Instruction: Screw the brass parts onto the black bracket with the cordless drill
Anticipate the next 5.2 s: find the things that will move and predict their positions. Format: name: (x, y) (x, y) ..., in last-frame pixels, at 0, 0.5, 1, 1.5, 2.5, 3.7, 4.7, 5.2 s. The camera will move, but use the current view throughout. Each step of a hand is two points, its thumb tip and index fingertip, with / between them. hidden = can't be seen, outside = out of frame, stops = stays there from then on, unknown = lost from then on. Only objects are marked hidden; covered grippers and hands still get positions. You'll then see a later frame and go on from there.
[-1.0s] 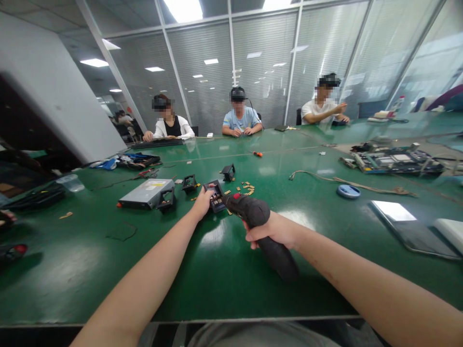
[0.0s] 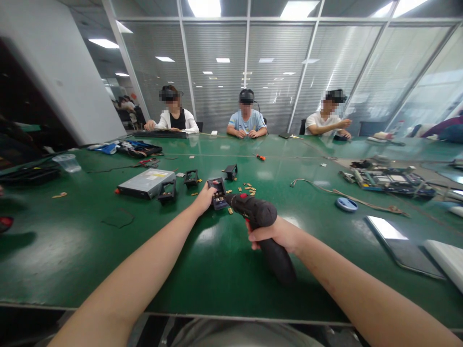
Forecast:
left hand: (218, 189)/(217, 184) (217, 190)/(217, 184) (217, 190)/(217, 184) (217, 190)/(217, 185) (216, 186)/(215, 185) (213, 178)/(218, 186) stops

